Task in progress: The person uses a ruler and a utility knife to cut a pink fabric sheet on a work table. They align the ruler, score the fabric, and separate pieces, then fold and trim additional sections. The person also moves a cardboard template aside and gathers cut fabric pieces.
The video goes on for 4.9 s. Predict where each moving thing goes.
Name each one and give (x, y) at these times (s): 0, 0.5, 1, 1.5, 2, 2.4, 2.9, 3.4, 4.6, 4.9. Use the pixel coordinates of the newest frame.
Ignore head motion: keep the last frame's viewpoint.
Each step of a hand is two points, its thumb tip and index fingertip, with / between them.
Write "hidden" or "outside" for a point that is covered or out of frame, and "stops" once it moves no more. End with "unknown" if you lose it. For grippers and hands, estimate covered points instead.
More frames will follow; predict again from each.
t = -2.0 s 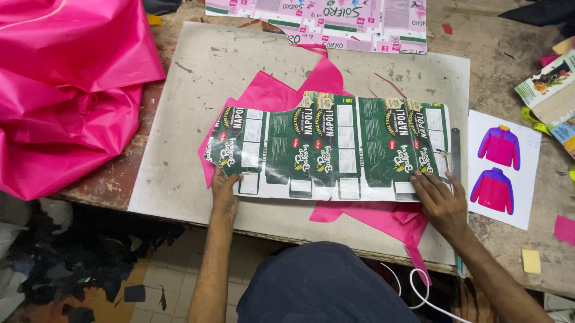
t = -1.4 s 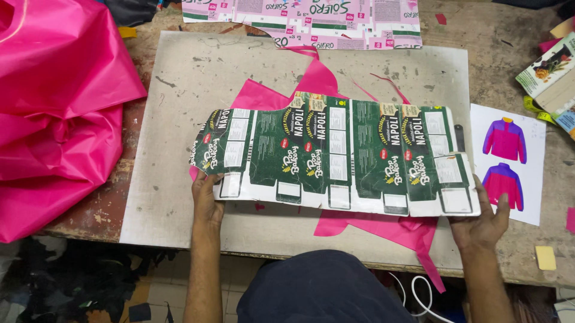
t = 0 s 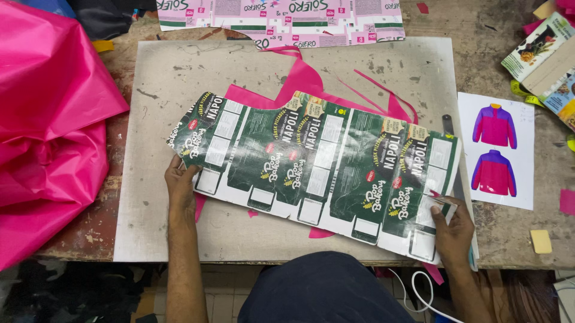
left hand: (201, 167)/(193, 148) (196, 156)/(189, 138) (201, 154)/(194, 136) (201, 155)/(194, 138) (201, 156)/(196, 140) (202, 153)/(195, 137) (202, 152)/(195, 137) (202, 151)/(196, 137) (208, 149)/(201, 137) (209, 150)/(201, 137)
right hand: (432, 209)/(438, 200) (423, 203)/(429, 194) (424, 198)/(428, 190) (418, 200)/(423, 191) (415, 200)/(421, 191) (413, 199)/(420, 190) (411, 197)/(414, 182) (406, 199)/(403, 187) (336, 166)/(324, 142) (324, 167)/(301, 130)

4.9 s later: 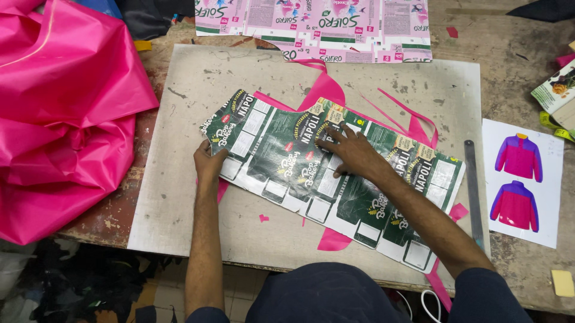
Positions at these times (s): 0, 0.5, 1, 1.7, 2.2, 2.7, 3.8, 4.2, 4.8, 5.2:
green printed cardboard template: (330, 176) (328, 175) (308, 160) (316, 167) (324, 176) (328, 180) (327, 179) (335, 181) stops
yellow tailor's chalk: (562, 283) (562, 283) (562, 283) (549, 279) (418, 149) (325, 93) (308, 100) (302, 103) hidden hidden
left hand: (226, 151)/(220, 138) (258, 147)/(236, 125) (290, 147)/(267, 122) (291, 150)/(269, 127) (298, 152)/(278, 127) (326, 144)/(315, 117) (345, 148)/(319, 110) (286, 136)/(269, 120) (294, 136)/(261, 111) (302, 136)/(261, 112)
right hand: (337, 180)/(318, 141) (337, 179)/(312, 139) (325, 174)/(324, 146) (535, 281)/(557, 280) (413, 156)/(415, 146) (327, 105)/(321, 89) (405, 125)/(400, 106) (300, 115)/(297, 97) (263, 107)/(253, 88) (290, 114)/(279, 105)

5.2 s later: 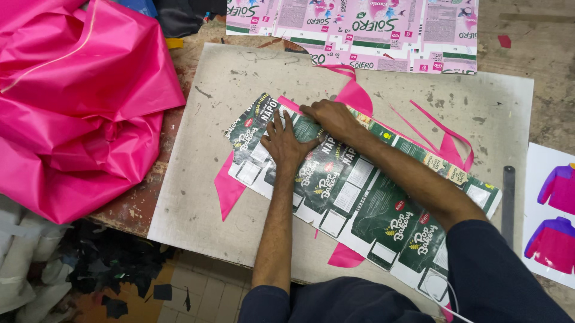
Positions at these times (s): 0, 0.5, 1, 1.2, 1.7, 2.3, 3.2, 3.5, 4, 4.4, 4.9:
green printed cardboard template: (356, 188) (353, 189) (353, 182) (352, 181) (344, 176) (343, 179) (359, 180) (355, 178) (351, 185) (342, 180) (351, 186)
yellow tailor's chalk: hidden hidden (400, 110) (419, 143) (535, 233) (536, 243) stops
left hand: (324, 142)/(284, 113) (323, 141)/(283, 112) (323, 137)/(284, 109) (322, 135)/(285, 108) (320, 131)/(286, 106) (269, 125)/(237, 105) (267, 132)/(258, 100) (288, 168)/(280, 133) (290, 199)/(280, 140) (289, 205)/(280, 143) (290, 175)/(277, 134)
right hand: (314, 118)/(303, 108) (353, 107)/(350, 102) (399, 117)/(400, 101) (416, 145)/(422, 126) (529, 224)/(552, 220) (433, 256)/(450, 232) (453, 263)/(471, 239) (456, 244)/(470, 218) (282, 147)/(315, 123) (303, 134)/(338, 110) (331, 163)/(359, 141)

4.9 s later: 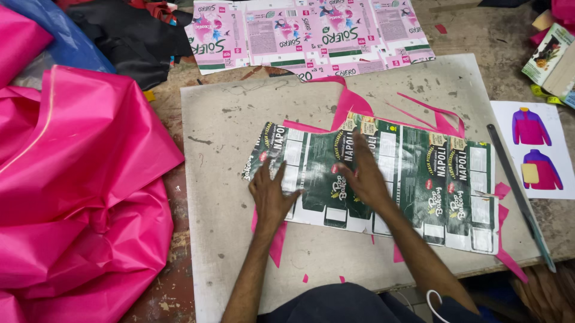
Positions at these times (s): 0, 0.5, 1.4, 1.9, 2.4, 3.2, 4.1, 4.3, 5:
green printed cardboard template: (374, 181) (371, 177) (480, 152) (539, 127) (350, 49) (233, 83) stops
steel ruler: (514, 185) (514, 185) (514, 185) (514, 185) (514, 185) (514, 185) (486, 169) (489, 152) (355, 158)
left hand: (304, 193)/(279, 158) (270, 163)/(254, 149) (485, 64)/(488, 49) unknown
right hand: (341, 167)/(357, 139) (417, 221)/(437, 186) (434, 217)/(453, 190) (523, 202)/(535, 190) (486, 99)/(498, 66) (476, 209)/(474, 196) (490, 211)/(499, 206) (509, 186)/(508, 184) (385, 135)/(377, 135)

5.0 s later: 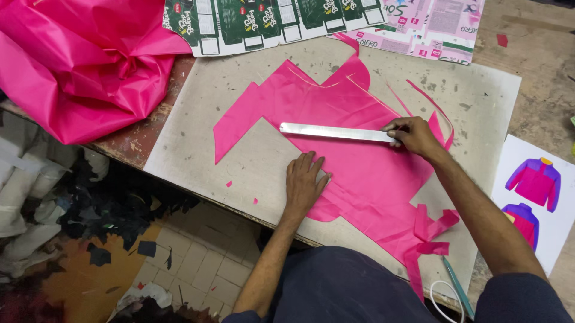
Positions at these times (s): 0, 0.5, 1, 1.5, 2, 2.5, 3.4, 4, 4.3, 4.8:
left hand: (330, 176)/(321, 157) (329, 177)/(320, 158) (320, 176)/(316, 159) (319, 176)/(315, 158) (282, 147)/(278, 137) (283, 145)/(279, 140) (280, 140)/(281, 134) stops
right hand: (389, 134)/(384, 131) (383, 130)/(380, 121) (392, 139)/(392, 128) (398, 131)/(388, 124) (398, 128)/(391, 123) (396, 128)/(393, 123) (396, 130)/(392, 124) (395, 131)/(392, 125) (395, 130)/(392, 124) (393, 127)/(391, 120)

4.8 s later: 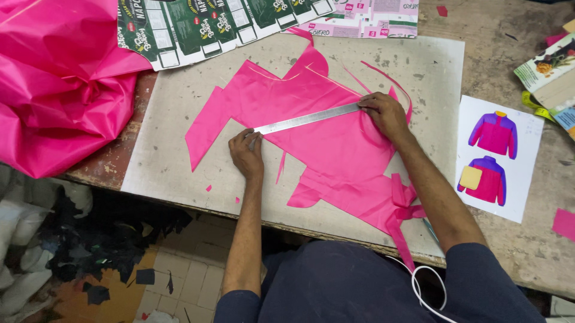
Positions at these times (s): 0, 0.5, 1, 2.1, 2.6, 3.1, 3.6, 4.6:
yellow tailor's chalk: (470, 178) (470, 178) (470, 178) (470, 178) (466, 178) (478, 174) (274, 119) (517, 206)
steel ruler: (309, 118) (310, 118) (309, 117) (304, 119) (302, 120) (313, 119) (324, 118) (284, 121)
left hand: (260, 137)/(257, 133) (260, 137)/(257, 133) (266, 133)/(260, 134) (269, 138)/(297, 116) (264, 138)/(296, 115) (288, 148)/(303, 117) (302, 142)/(285, 132) (265, 146)/(275, 123)
right hand: (362, 108)/(359, 102) (361, 108)/(359, 101) (363, 105)/(357, 104) (431, 191)/(428, 181) (456, 193)/(462, 175) (474, 174)/(487, 163) (286, 123)/(272, 110) (516, 208)/(531, 197)

